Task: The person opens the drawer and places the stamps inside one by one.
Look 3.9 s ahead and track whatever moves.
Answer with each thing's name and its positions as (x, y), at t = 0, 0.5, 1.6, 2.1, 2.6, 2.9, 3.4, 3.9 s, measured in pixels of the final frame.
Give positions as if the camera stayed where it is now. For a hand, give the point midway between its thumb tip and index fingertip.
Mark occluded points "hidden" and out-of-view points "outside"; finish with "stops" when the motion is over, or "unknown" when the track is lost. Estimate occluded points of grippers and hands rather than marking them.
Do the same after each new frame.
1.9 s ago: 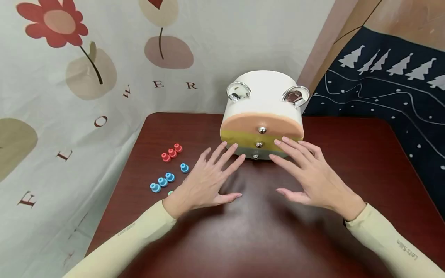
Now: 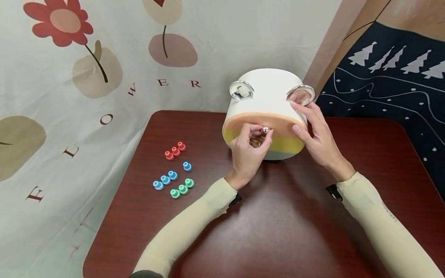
orange drawer: (266, 122) (264, 128) (263, 142) stops
left hand: (261, 131) (260, 139) (258, 160) (255, 163) (235, 171) (214, 171) (197, 172) (184, 179)
right hand: (287, 117) (286, 115) (283, 123) (283, 127) stops

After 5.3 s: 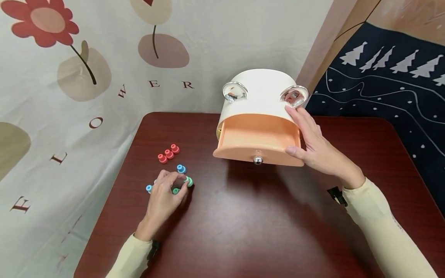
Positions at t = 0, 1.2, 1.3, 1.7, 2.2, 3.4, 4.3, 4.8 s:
green stamp: (189, 181) (207, 139) (209, 135) (228, 129) (233, 133) stops
left hand: (180, 182) (195, 137) (198, 133) (219, 128) (226, 132) (209, 136) (182, 168) (173, 180)

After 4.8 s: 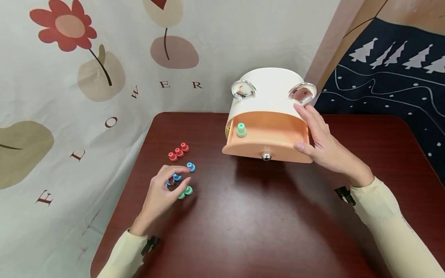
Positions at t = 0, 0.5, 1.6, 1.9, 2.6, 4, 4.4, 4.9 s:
green stamp: (188, 191) (188, 191) (191, 187) (195, 181) (201, 158) (242, 124) (252, 125) (260, 130)
left hand: (183, 176) (180, 186) (181, 188) (184, 182) (191, 158) (233, 123) (244, 124) (253, 130)

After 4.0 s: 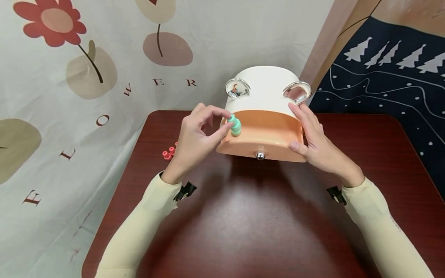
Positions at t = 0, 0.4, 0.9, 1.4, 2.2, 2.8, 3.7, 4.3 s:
green stamp: (235, 123) (246, 124) (254, 129) stops
left hand: (226, 122) (237, 123) (247, 129) (249, 133) (238, 129) (214, 136) (181, 168) (171, 181)

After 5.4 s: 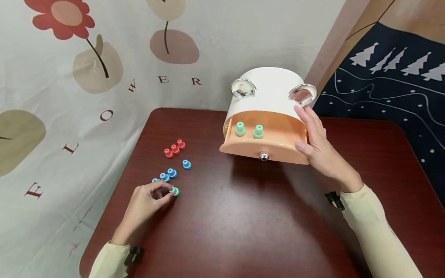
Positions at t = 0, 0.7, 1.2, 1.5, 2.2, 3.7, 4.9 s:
green stamp: (175, 191) (178, 191) (183, 177) (181, 167) (195, 149) (265, 115) (287, 130)
left hand: (166, 193) (167, 192) (173, 177) (171, 166) (185, 148) (254, 112) (277, 129)

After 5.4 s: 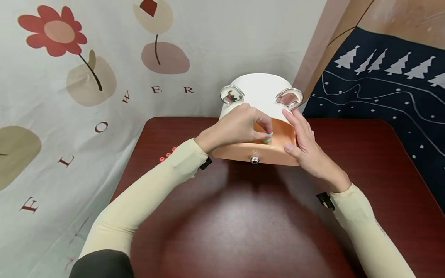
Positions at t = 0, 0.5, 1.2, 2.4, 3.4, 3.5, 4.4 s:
orange drawer: (256, 145) (256, 145) (256, 145) (255, 144) (256, 134) (256, 133) (257, 125)
left hand: (264, 138) (264, 134) (251, 134) (246, 163) (249, 148) (250, 146) (250, 135)

